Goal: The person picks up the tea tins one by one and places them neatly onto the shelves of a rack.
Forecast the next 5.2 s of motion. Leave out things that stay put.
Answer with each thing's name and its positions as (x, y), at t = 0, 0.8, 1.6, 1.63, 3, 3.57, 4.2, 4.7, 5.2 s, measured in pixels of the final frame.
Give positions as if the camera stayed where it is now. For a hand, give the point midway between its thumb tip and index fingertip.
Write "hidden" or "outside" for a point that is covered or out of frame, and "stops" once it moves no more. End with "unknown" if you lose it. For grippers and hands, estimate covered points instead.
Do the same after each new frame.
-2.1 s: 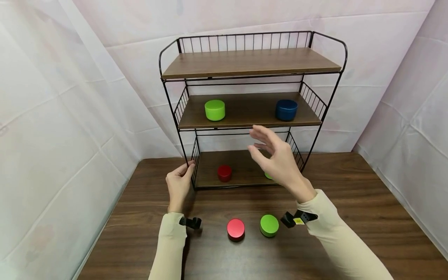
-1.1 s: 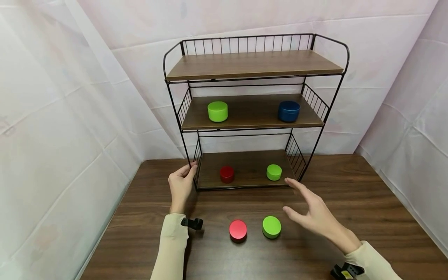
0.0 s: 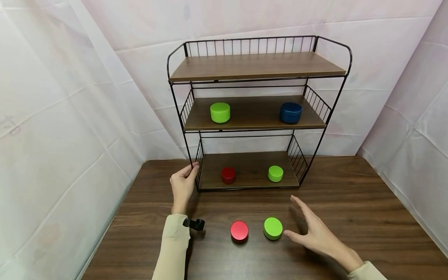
green round tea tin: (273, 229) (273, 229) (273, 229) (273, 229) (273, 228) (274, 228) (274, 226) (278, 213) (280, 196)
right hand: (283, 214) (277, 218) (272, 224) (272, 224) (268, 229) (269, 229) (271, 226) (275, 212) (278, 196)

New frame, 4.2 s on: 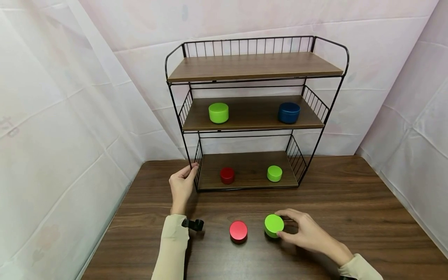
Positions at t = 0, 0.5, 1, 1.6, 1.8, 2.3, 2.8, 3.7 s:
green round tea tin: (274, 226) (277, 213) (279, 196) (285, 175) (286, 170) (286, 156) (288, 145) (301, 107)
right hand: (270, 226) (274, 212) (277, 196) (283, 175) (284, 170) (284, 155) (286, 143) (299, 103)

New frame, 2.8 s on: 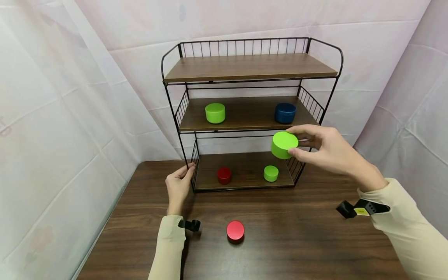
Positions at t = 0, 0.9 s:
green round tea tin: (284, 145) (296, 108)
right hand: (282, 143) (295, 104)

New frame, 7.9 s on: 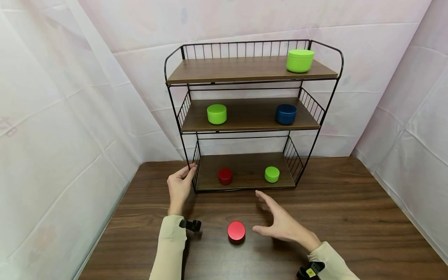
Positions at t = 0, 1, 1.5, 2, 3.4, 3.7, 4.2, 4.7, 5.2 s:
red round tea tin: (237, 233) (237, 233) (237, 233) (237, 233) (237, 232) (237, 231) (237, 229) (238, 223) (238, 214)
right hand: (249, 210) (234, 226) (233, 230) (232, 231) (231, 233) (231, 233) (231, 230) (232, 224) (233, 215)

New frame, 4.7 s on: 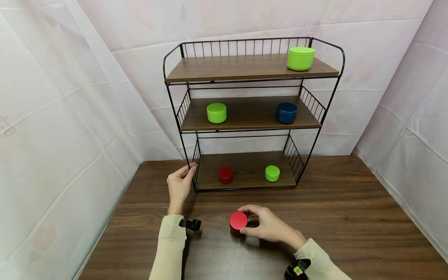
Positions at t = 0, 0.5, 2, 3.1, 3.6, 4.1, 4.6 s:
red round tea tin: (238, 222) (238, 213) (231, 173) (226, 148) (228, 136) (231, 121) (226, 102)
right hand: (233, 223) (233, 214) (226, 172) (221, 145) (223, 134) (225, 118) (222, 97)

